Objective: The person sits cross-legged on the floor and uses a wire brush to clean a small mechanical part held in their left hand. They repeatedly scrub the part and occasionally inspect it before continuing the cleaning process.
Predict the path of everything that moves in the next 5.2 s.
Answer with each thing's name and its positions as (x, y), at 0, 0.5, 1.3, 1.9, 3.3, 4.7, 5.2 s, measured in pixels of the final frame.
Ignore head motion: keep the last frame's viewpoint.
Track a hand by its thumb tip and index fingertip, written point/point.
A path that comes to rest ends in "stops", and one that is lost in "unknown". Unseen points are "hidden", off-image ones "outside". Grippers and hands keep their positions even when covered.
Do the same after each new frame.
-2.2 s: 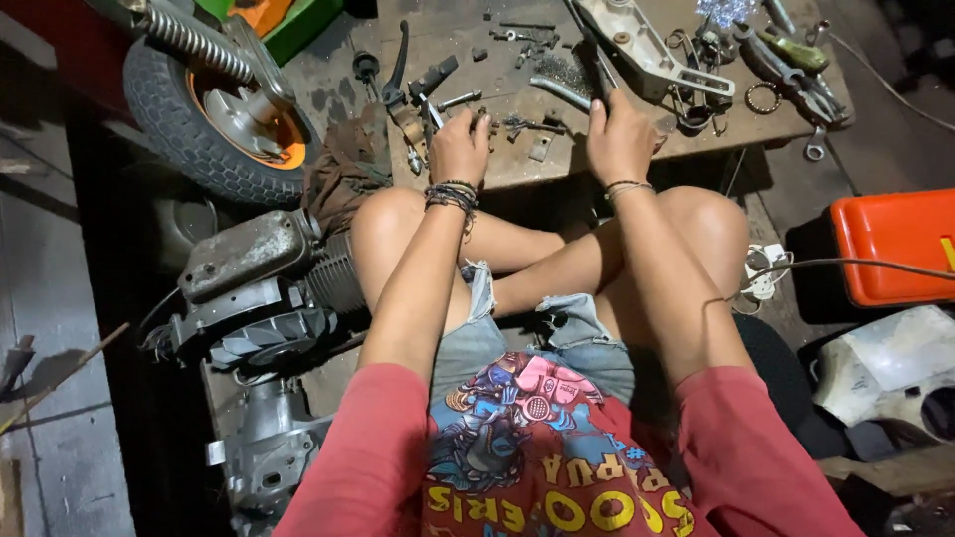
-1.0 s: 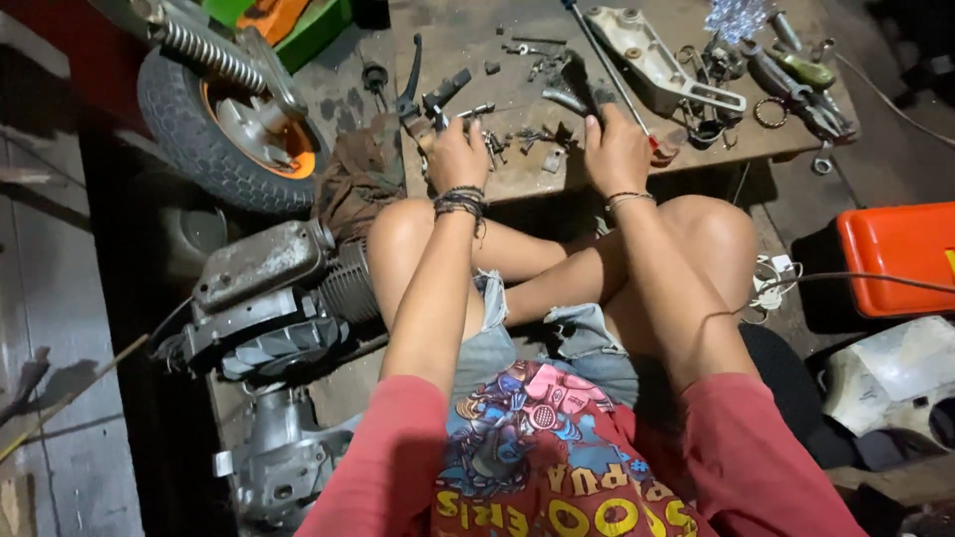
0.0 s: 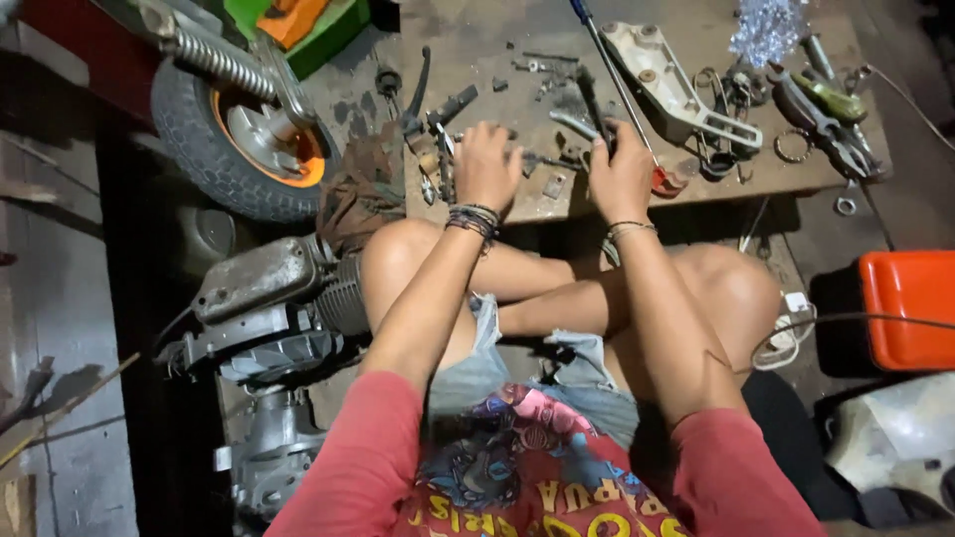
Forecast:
black folded sandpaper piece: (592, 104) (588, 69) (613, 69) (646, 123) (550, 142) (559, 156) (569, 155)
small metal bolt: hidden hidden hidden (596, 119) (546, 174) (538, 166) (544, 166)
left hand: (522, 150)/(507, 141) (523, 99)/(536, 63) (544, 48)/(528, 34) (601, 106)/(603, 112) (546, 169)/(531, 160) (544, 167)/(543, 165) (552, 165)/(550, 167)
right hand: (601, 141)/(606, 124) (590, 112)/(602, 93) (613, 119)/(618, 88) (643, 187)/(661, 147) (575, 180)/(569, 158) (579, 183)/(589, 192) (583, 182)/(586, 192)

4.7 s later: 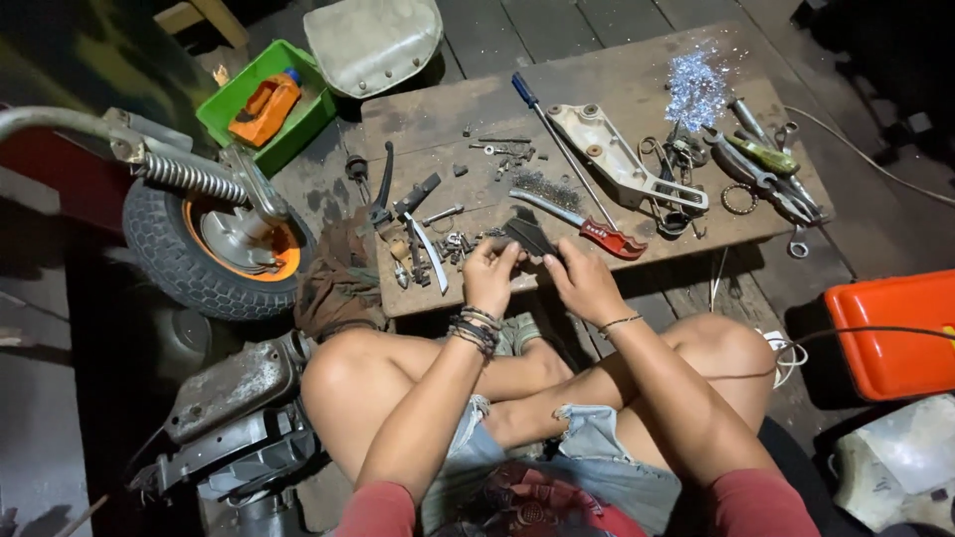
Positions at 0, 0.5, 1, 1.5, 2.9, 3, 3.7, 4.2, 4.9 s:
left hand: (514, 247)/(513, 245) (521, 244)/(519, 245) (521, 249)/(519, 246) (524, 250)/(519, 244) (517, 248)/(515, 241) (513, 246)/(511, 238) (518, 250)/(500, 233) (529, 264)/(510, 242) (525, 265)/(507, 240)

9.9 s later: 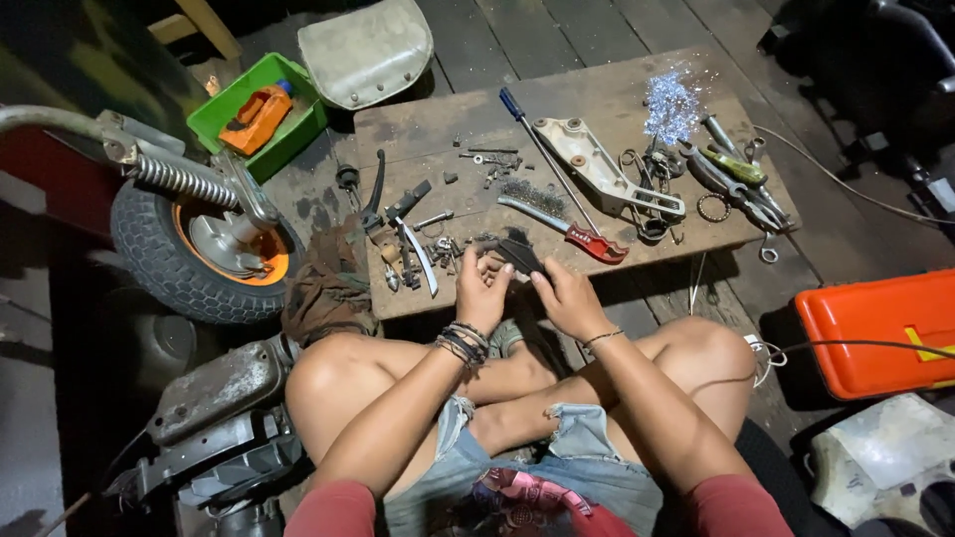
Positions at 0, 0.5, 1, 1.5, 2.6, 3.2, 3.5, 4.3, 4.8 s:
left hand: (506, 268)/(493, 247) (509, 268)/(503, 261) (513, 272)/(509, 264) (511, 268)/(509, 259) (501, 257)/(501, 256) (506, 263)/(503, 258) (510, 268)/(506, 262) (499, 259)/(494, 253) (497, 257)/(494, 250)

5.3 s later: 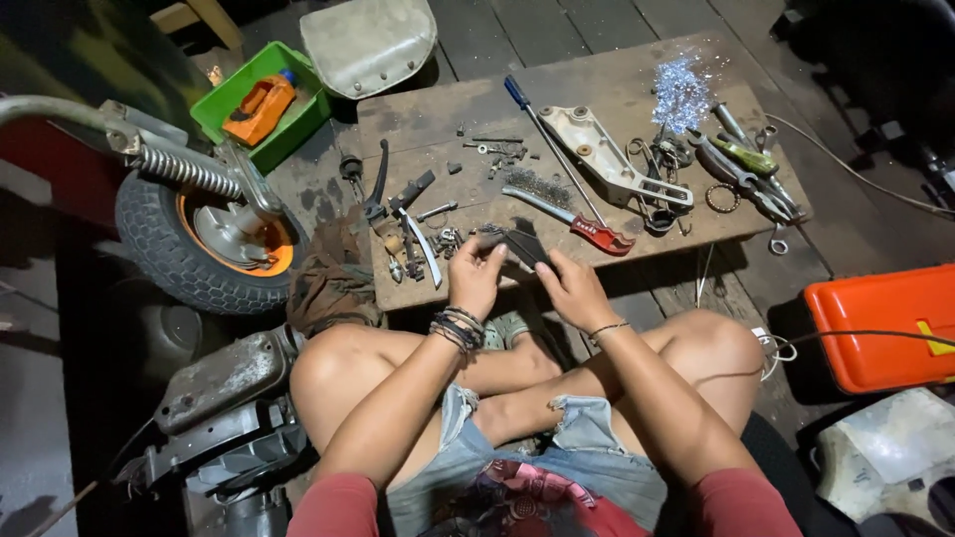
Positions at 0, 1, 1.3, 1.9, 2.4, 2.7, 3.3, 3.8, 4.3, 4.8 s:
small metal bolt: (491, 249) (486, 248) (487, 249) (506, 256) (511, 257) (508, 255) (498, 249) (502, 253) (509, 256) (500, 241)
left hand: (501, 248)/(497, 242) (497, 248)/(497, 243) (499, 248)/(501, 247) (515, 259)/(513, 257) (521, 262)/(517, 260) (518, 259)/(515, 257) (507, 250)/(509, 250) (508, 254)/(509, 260) (518, 261)/(516, 269) (502, 244)/(504, 258)

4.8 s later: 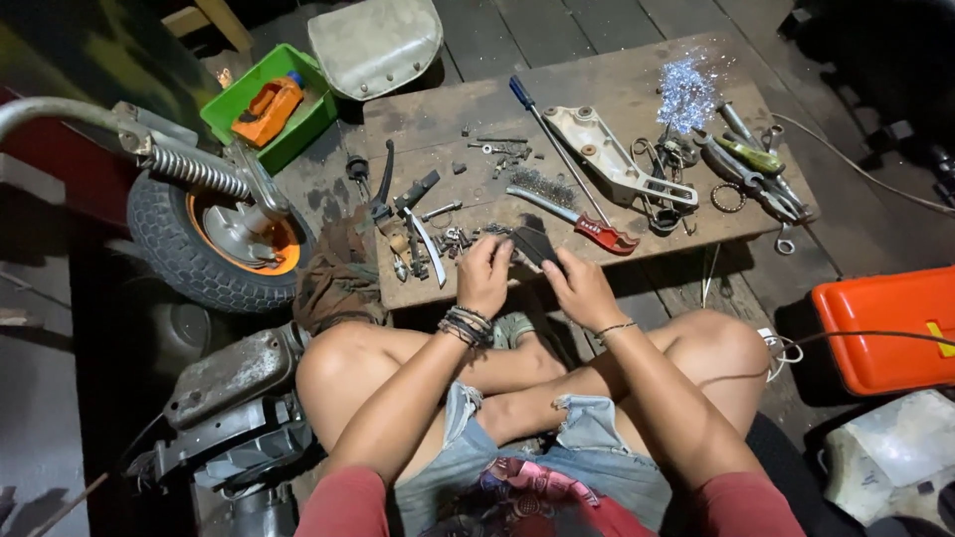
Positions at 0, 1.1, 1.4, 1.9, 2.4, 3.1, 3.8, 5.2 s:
black folded sandpaper piece: (534, 245) (528, 245) (530, 245) (527, 245) (534, 231) (528, 244) (551, 235) (548, 239)
small metal bolt: (504, 239) (508, 249) (502, 245) (491, 238) (480, 231) (493, 237) (496, 233) (508, 249)
left hand: (507, 241)/(509, 255) (512, 250)/(509, 268) (524, 264)/(515, 282) (500, 242)/(501, 259) (479, 232)/(484, 254) (496, 242)/(498, 253) (499, 239)/(495, 237) (510, 251)/(499, 261)
right hand: (544, 263)/(560, 277) (541, 262)/(552, 277) (542, 262)/(555, 279) (538, 264)/(549, 279) (554, 249)/(557, 263) (537, 262)/(546, 265) (566, 260)/(559, 264) (557, 258)/(549, 280)

